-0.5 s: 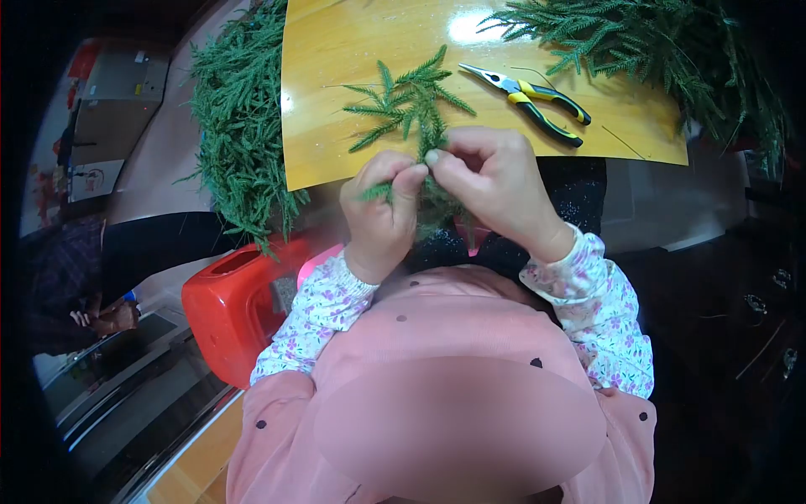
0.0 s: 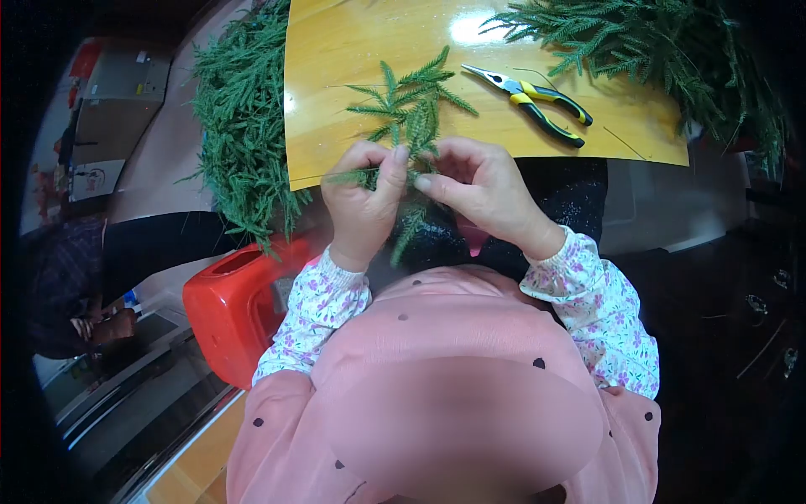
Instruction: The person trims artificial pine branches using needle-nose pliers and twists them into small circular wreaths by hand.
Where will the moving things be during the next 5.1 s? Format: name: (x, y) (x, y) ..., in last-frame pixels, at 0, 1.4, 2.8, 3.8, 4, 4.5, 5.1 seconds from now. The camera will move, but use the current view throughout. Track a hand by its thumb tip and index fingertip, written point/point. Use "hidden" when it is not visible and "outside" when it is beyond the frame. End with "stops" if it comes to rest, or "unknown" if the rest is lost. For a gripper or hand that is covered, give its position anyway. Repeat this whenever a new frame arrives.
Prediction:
artificial pine sprig: (405, 180) (406, 213) (429, 186) hidden hidden hidden hidden
left hand: (402, 152)/(394, 168) (409, 180)/(406, 171) (419, 168)/(409, 163) (325, 72)/(294, 56) (321, 111)/(282, 83) (458, 190)/(472, 178) (442, 163)/(446, 154)
right hand: (418, 180)/(418, 170) (435, 188)/(438, 184) (438, 158)/(446, 159) (529, 88)/(530, 78) (569, 74)/(567, 65) outside (383, 60)/(367, 38)

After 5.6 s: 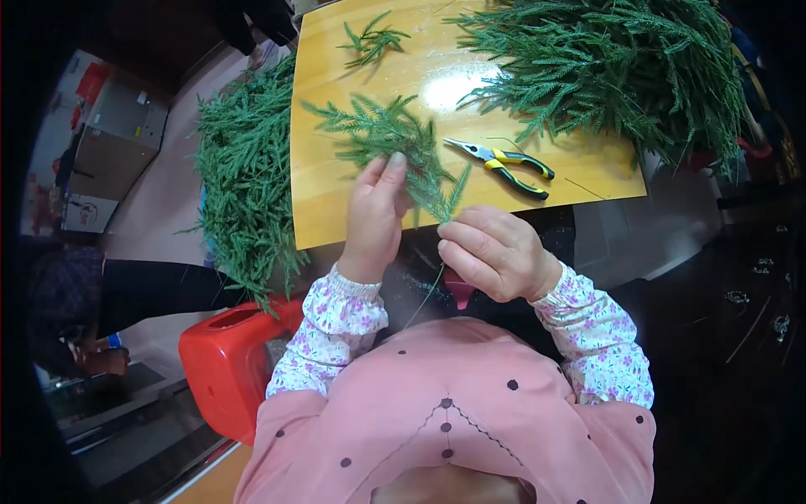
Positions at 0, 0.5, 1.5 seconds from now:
artificial pine sprig: (401, 157) (384, 164) (408, 177)
left hand: (394, 155)/(412, 142) (389, 155)/(388, 153) (398, 187)/(402, 187)
right hand: (458, 261)/(449, 246) (438, 243)/(439, 230) (448, 191)/(450, 186)

